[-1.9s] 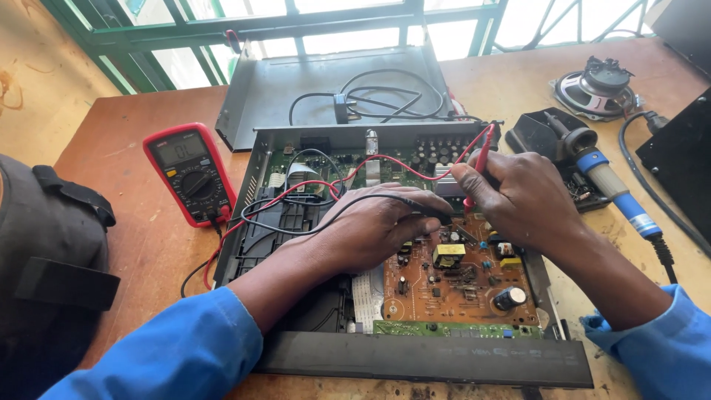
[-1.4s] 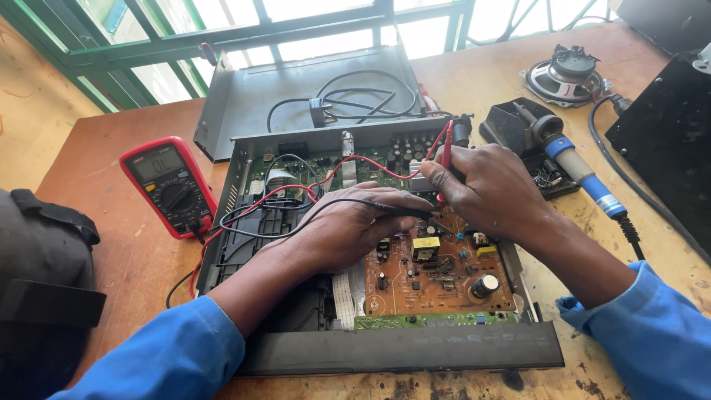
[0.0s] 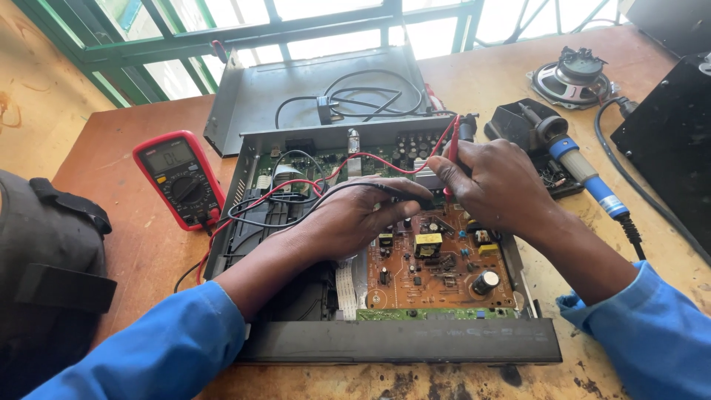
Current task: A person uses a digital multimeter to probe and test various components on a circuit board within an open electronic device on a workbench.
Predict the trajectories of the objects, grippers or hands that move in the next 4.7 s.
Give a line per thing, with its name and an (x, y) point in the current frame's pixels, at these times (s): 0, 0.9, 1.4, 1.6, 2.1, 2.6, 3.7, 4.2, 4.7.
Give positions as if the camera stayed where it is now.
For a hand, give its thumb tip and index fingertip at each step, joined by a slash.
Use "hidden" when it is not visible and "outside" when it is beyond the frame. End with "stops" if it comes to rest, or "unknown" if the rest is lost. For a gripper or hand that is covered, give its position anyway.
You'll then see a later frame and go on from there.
red multimeter probe: (452, 158) (453, 158) (454, 155) (454, 157) (453, 158) (452, 156) (466, 153) (464, 204) (466, 202)
black multimeter probe: (411, 197) (433, 197) (430, 199) (429, 198) (431, 199) (428, 197) (418, 182) (432, 229) (434, 234)
left hand: (418, 198)/(433, 191) (443, 198)/(451, 198) (441, 203)/(450, 202) (444, 201)/(450, 202) (446, 202)/(442, 209) (443, 200)/(437, 209) (435, 202)/(433, 205) (438, 258)/(439, 255) (441, 258)/(441, 259)
right hand: (433, 155)/(445, 176) (434, 155)/(449, 179) (436, 155)/(449, 176) (436, 154)/(449, 178) (435, 153)/(445, 179) (433, 154)/(446, 177) (445, 146)/(453, 176) (444, 224)/(455, 243) (444, 224)/(460, 244)

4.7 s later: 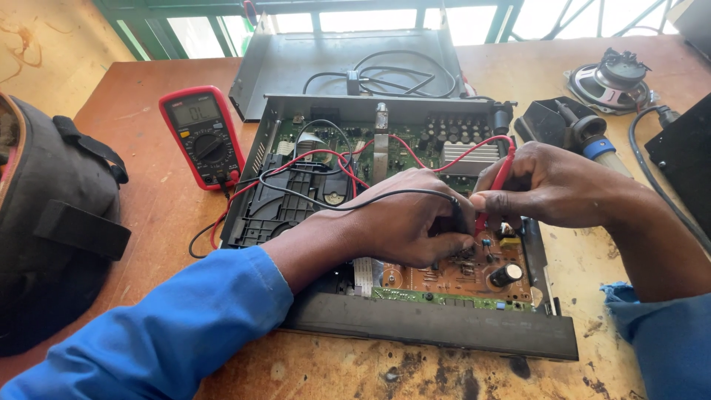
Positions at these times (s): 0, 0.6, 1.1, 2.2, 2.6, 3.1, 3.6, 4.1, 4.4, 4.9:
red multimeter probe: (495, 190) (496, 186) (499, 185) (497, 187) (500, 184) (501, 209) stops
left hand: (465, 242)/(464, 244) (469, 246)/(466, 248) (470, 248)/(466, 246) (471, 248)/(467, 246) (473, 249)/(470, 252) (470, 259)/(469, 259) (465, 256)/(467, 258) (465, 258)/(462, 257) (464, 256)/(461, 258) (468, 263)/(467, 261)
right hand: (471, 209)/(482, 233) (469, 201)/(490, 231) (470, 199)/(483, 234) (469, 201)/(493, 229) (472, 197)/(500, 226) (483, 228)/(479, 251) (477, 226)/(483, 255) (475, 225)/(485, 253) (475, 224)/(481, 253) (480, 228)/(479, 257)

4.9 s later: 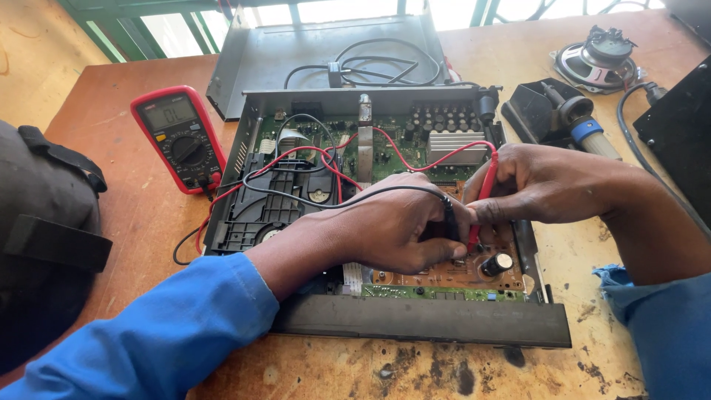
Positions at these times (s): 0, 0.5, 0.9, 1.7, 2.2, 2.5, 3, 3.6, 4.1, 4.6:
red multimeter probe: (484, 197) (484, 198) (484, 198) (485, 202) (493, 168) (488, 169) (484, 169) (485, 164) (483, 163) (479, 163)
black multimeter probe: (451, 220) (451, 219) (450, 220) (451, 219) (442, 201) (452, 214) (458, 223) (459, 213) stops
left hand: (456, 254)/(455, 252) (458, 253)/(456, 252) (458, 253)/(452, 253) (457, 256)/(454, 254) (461, 234)/(461, 240) (463, 236)/(472, 234) (474, 246)/(476, 245) (473, 226)/(480, 224) stops
right hand: (467, 218)/(467, 247) (468, 219)/(470, 246) (468, 219)/(463, 244) (467, 223)/(466, 253) (468, 178)/(490, 210) (463, 182)/(481, 211) (463, 185)/(477, 204) (461, 179)/(480, 193) (458, 179)/(481, 197) (461, 180)/(462, 186)

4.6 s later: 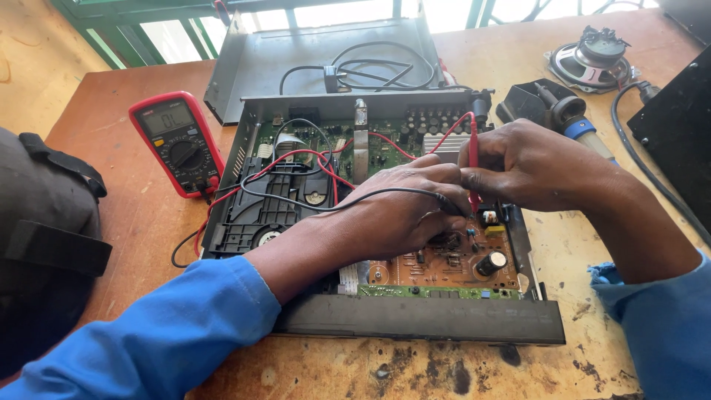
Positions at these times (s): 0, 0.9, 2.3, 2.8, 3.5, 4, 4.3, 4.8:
red multimeter probe: (473, 162) (472, 161) (431, 201) (421, 201) (414, 195) (418, 193) stops
black multimeter probe: (451, 208) (450, 200) (386, 231) (388, 230) (382, 225) stops
left hand: (463, 224)/(473, 220) (457, 220)/(469, 215) (398, 251)/(401, 245) (397, 250)/(402, 244) (393, 250)/(397, 237) (395, 249)/(397, 241) (393, 247)/(397, 239) (395, 245)/(374, 247)
right hand: (455, 179)/(458, 186) (458, 174)/(459, 187) (417, 216)/(419, 227) (402, 218)/(419, 237) (397, 209)/(413, 230) (401, 210)/(418, 229) (400, 211)/(423, 234) (401, 211)/(413, 230)

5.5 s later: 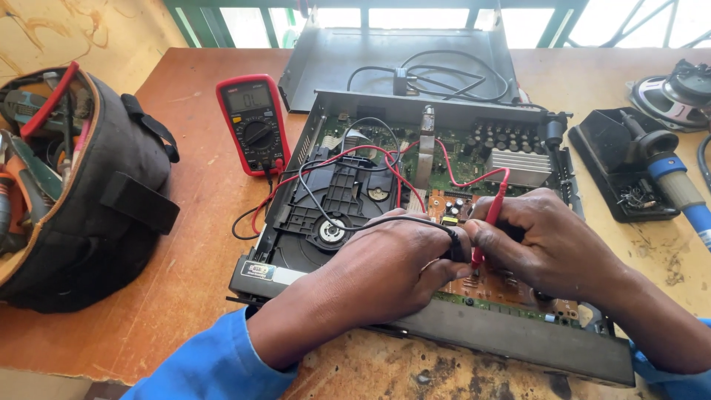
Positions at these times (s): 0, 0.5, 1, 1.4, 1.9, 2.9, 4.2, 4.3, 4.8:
red multimeter probe: (490, 220) (489, 220) (489, 221) (495, 223) (497, 222) (490, 194) stops
left hand: (463, 269)/(431, 268) (466, 272)/(440, 273) (464, 271)/(452, 272) (465, 268)/(453, 266) (466, 268)/(437, 272) (448, 263)/(420, 259) (452, 266)/(419, 270) stops
right hand: (466, 227)/(480, 256) (466, 226)/(478, 253) (467, 231)/(486, 255) (466, 235)/(487, 264) (467, 236)/(489, 265) (479, 197)/(462, 196) stops

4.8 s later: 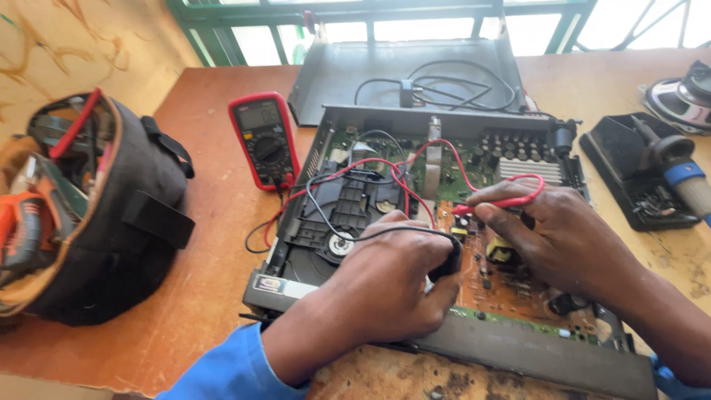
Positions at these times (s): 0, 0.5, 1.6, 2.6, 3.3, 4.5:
red multimeter probe: (494, 204) (493, 203) (523, 178) (520, 180) (519, 181) (514, 185)
right hand: (481, 210)/(465, 206) (479, 208)/(465, 207) (513, 174)/(497, 192) (500, 190)/(490, 194) (502, 189)/(491, 191) (498, 193)/(483, 194)

